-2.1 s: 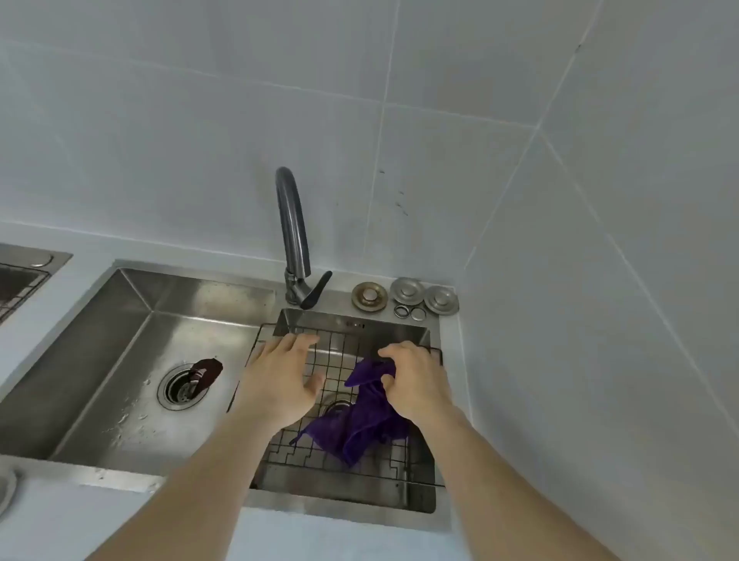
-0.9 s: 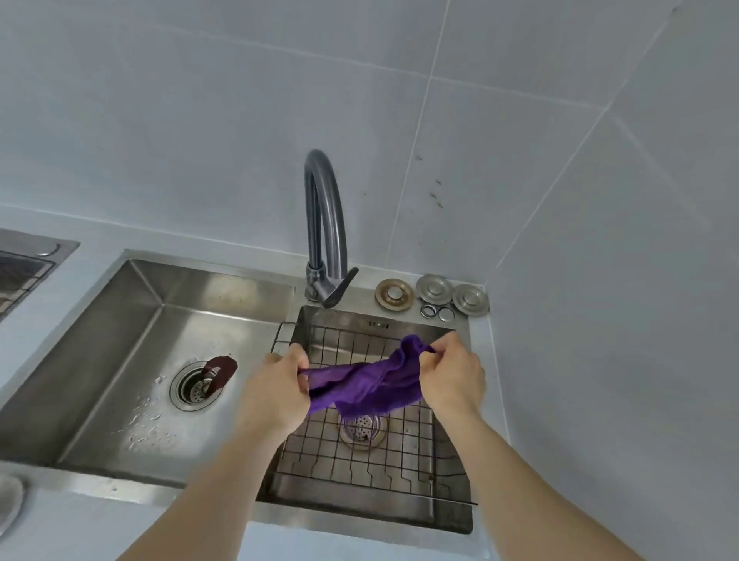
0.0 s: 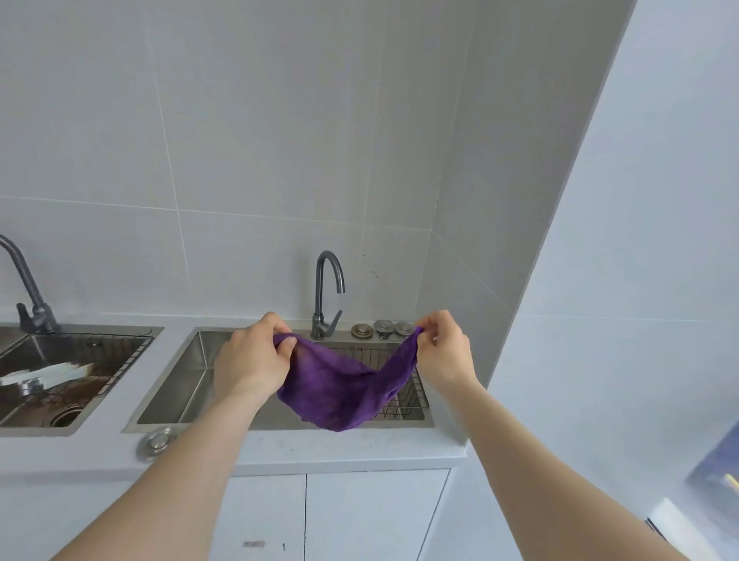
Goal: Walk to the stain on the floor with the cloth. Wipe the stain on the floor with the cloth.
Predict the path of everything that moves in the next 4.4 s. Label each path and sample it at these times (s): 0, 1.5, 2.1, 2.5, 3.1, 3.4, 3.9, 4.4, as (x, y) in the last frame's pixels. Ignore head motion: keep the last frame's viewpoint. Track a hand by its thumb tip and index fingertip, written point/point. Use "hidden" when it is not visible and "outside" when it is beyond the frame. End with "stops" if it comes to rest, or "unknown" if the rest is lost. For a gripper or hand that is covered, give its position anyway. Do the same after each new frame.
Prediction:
purple cloth: (344, 391) outside outside outside outside outside outside outside
left hand: (287, 336)/(288, 333) outside outside outside outside outside outside outside
right hand: (431, 340)/(417, 331) outside outside outside outside outside outside outside

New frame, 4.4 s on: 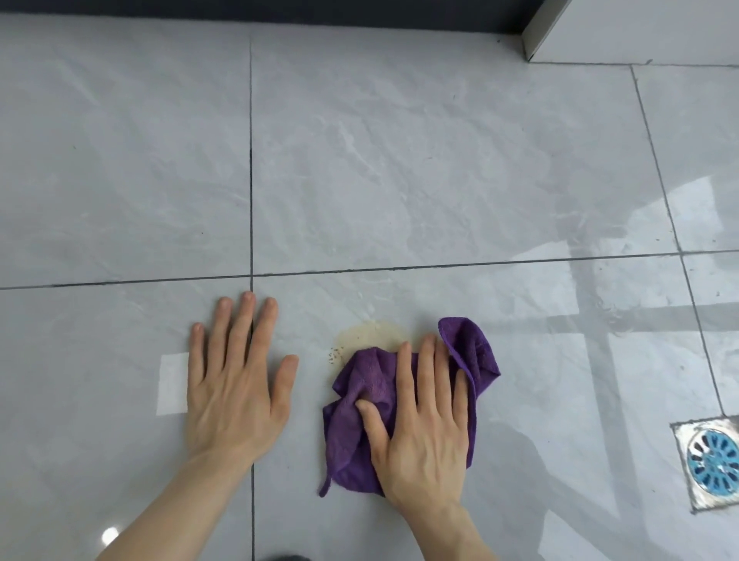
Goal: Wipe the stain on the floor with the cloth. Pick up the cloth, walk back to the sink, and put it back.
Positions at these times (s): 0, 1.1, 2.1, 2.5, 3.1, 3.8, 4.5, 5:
purple cloth: (398, 411) (373, 335) (430, 237) (431, 369) (415, 425) (410, 410) (396, 504) (431, 360)
left hand: (283, 356)/(262, 304) (285, 352)/(267, 301) (284, 357)/(257, 302) (285, 384)/(255, 321) (331, 391)/(303, 318) (360, 460)/(368, 398) (370, 503)/(382, 471) (328, 354)/(358, 320)
right hand: (367, 394)/(409, 345) (337, 360)/(359, 333) (382, 251)/(391, 212) (370, 387)/(384, 335) (434, 441)/(458, 378) (411, 452)/(426, 387) (447, 502)/(419, 487) (523, 362)/(494, 321)

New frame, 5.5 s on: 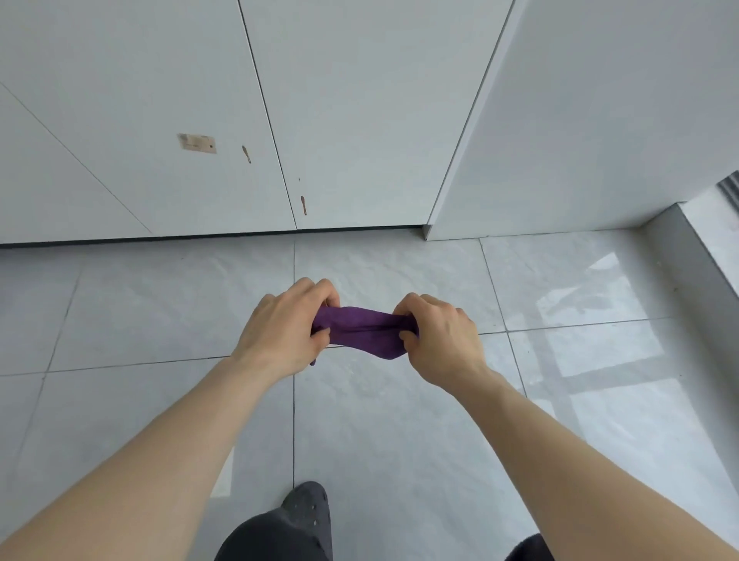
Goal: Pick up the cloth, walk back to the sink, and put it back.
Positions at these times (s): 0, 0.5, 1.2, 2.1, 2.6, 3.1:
purple cloth: (365, 331) hidden hidden hidden outside outside

